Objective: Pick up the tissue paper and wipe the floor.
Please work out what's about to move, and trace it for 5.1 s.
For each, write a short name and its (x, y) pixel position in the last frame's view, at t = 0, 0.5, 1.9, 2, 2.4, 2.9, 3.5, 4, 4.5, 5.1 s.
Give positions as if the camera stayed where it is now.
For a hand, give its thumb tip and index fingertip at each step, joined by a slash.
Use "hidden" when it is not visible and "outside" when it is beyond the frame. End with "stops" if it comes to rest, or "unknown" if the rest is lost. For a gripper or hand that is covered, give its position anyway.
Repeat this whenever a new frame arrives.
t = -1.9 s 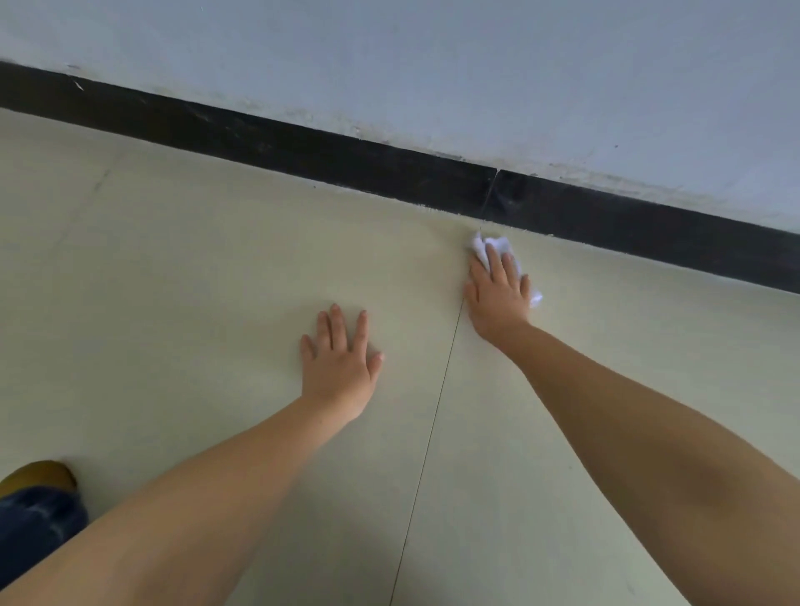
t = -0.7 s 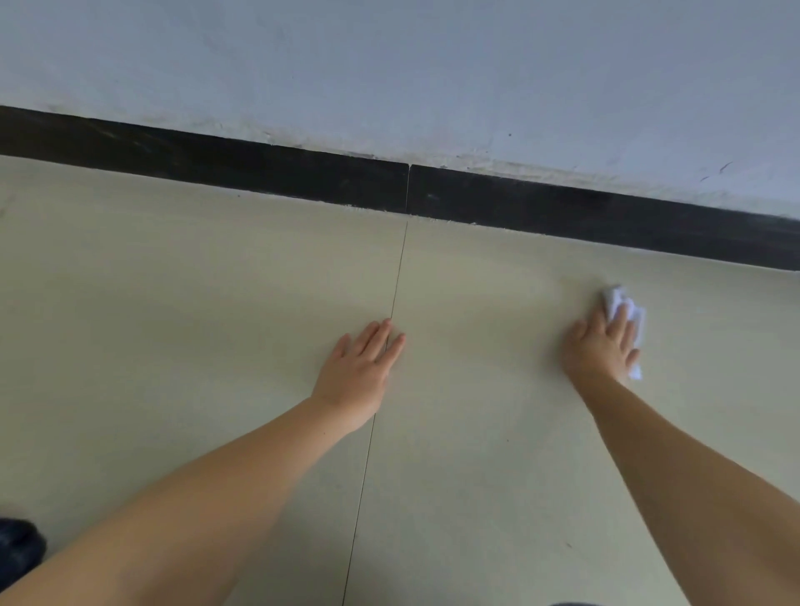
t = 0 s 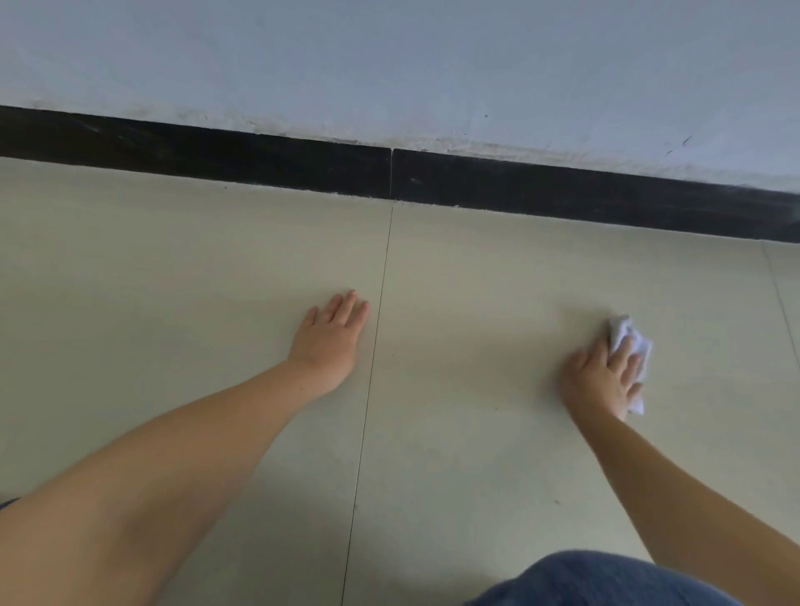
white tissue paper: (631, 354) (484, 376) (403, 419) (484, 370) (540, 267) (680, 268) (535, 320) (618, 343) (534, 370) (684, 403)
left hand: (338, 336)/(364, 294) (336, 333)/(364, 294) (349, 331)/(361, 298) (370, 330)/(374, 301) (458, 325)/(453, 285) (475, 351)/(447, 288) (475, 349)/(449, 290) (477, 348)/(452, 290) (472, 348)/(450, 290) (468, 346)/(445, 290)
right hand: (582, 356)/(604, 338) (459, 413)/(458, 382) (427, 466)/(409, 441) (483, 412)/(471, 394) (515, 289)/(519, 257) (646, 287)/(656, 261) (499, 348)/(503, 325) (589, 370)/(594, 339) (490, 393)/(504, 368) (628, 412)/(653, 385)

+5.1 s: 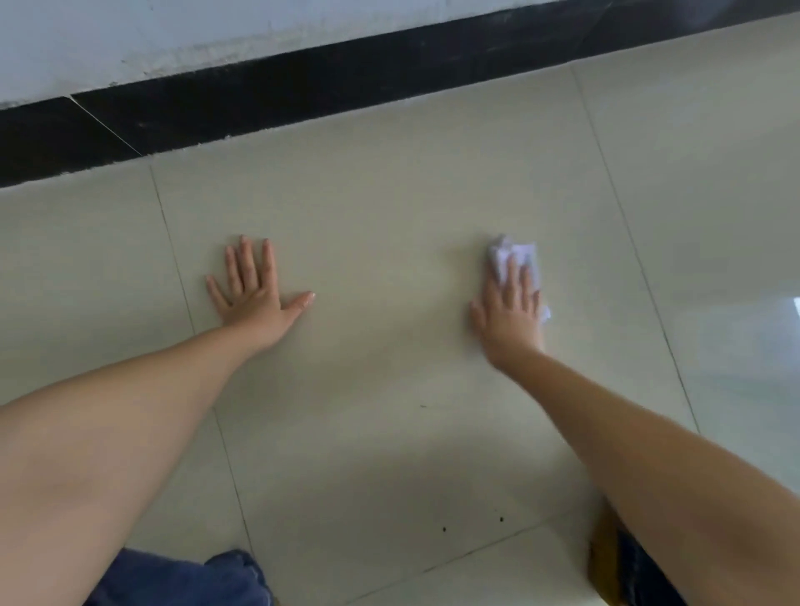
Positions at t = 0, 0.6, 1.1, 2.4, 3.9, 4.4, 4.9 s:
white tissue paper: (518, 271) (479, 184) (488, 334) (594, 111) (599, 120) (748, 81) outside
left hand: (308, 293)/(261, 243) (375, 331)/(362, 286) (403, 306)/(373, 283) (492, 252)/(451, 217) (609, 232)/(580, 173) (609, 233)/(582, 173) (561, 216)/(577, 179)
right hand: (472, 298)/(492, 262) (489, 225)/(471, 184) (525, 370)/(493, 359) (562, 135)/(570, 104) (605, 160)/(576, 140) (716, 96)/(724, 71) (772, 159)/(788, 138)

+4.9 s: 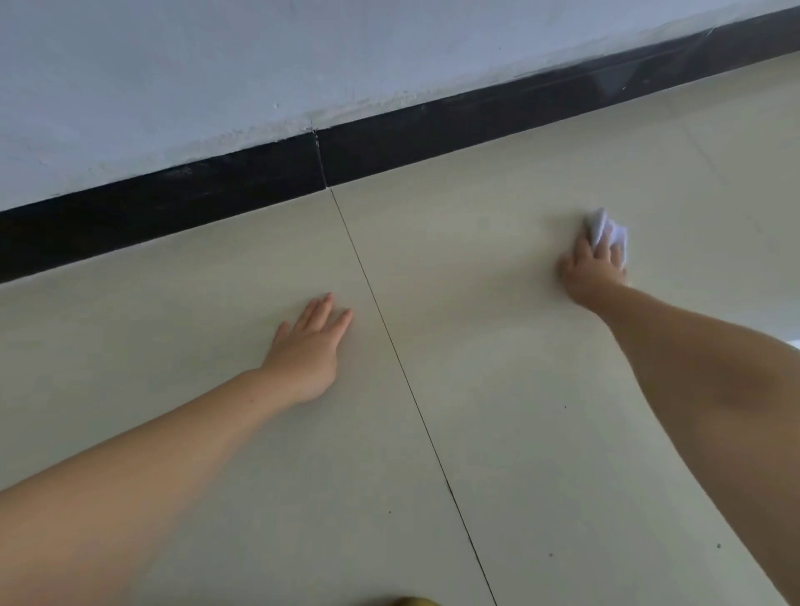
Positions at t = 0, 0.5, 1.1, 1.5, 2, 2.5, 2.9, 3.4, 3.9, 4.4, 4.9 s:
white tissue paper: (608, 236) (475, 308) (365, 436) (470, 366) (677, 280) (654, 203) (483, 182) (607, 147) (710, 236) (750, 275) (613, 279)
left hand: (326, 345)/(347, 300) (300, 369)/(326, 320) (303, 373)/(338, 320) (318, 362)/(338, 319) (435, 318)/(440, 276) (484, 315)/(447, 241) stops
right hand: (569, 255)/(586, 231) (461, 360)/(459, 325) (371, 503)/(361, 451) (429, 414)/(444, 370) (638, 289)/(652, 268) (625, 220)/(632, 193) (481, 216)/(464, 195) (573, 155)/(585, 141) (662, 216)/(689, 220) (702, 267)/(725, 260) (584, 313)/(589, 277)

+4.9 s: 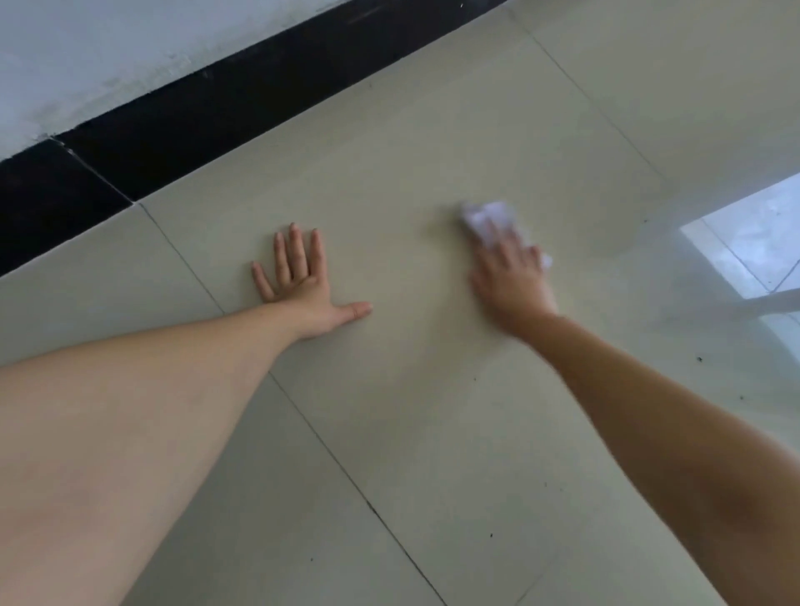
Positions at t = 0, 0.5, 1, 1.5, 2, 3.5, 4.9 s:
white tissue paper: (496, 227) (284, 415) (379, 251) (156, 553) (80, 461) hidden hidden
left hand: (372, 308)/(314, 230) (176, 392)/(157, 340) (9, 549)/outside outside outside unknown
right hand: (476, 271)/(474, 230) (248, 500)/(262, 446) (328, 272)/(353, 242) (211, 580)/(153, 586) (172, 467)/(61, 445) unknown

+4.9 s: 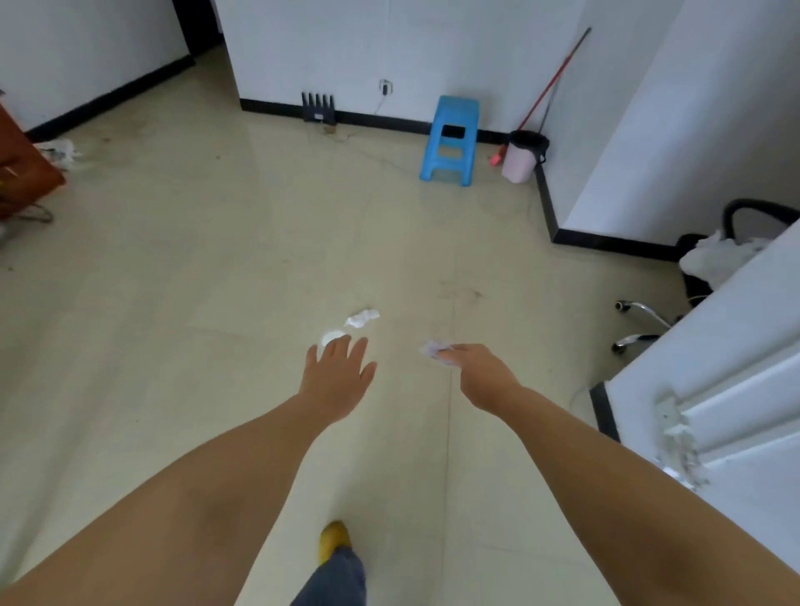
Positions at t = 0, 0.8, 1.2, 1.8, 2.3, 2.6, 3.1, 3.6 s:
white tissue paper: (439, 352) (466, 177) (470, 131) (474, 89) (480, 75) (474, 75) (465, 97) (462, 102)
left hand: (371, 362)/(362, 345) (416, 168)/(413, 165) (434, 127)/(429, 126) (445, 81)/(442, 82) (453, 69)/(449, 71) (448, 75)/(445, 78) (452, 103)/(450, 103) (448, 108)/(447, 109)
right hand: (474, 373)/(427, 348) (485, 185)/(462, 177) (486, 135)/(466, 130) (486, 93)/(470, 89) (491, 77)/(477, 75) (483, 76)/(475, 75) (472, 102)/(463, 97) (458, 105)/(457, 108)

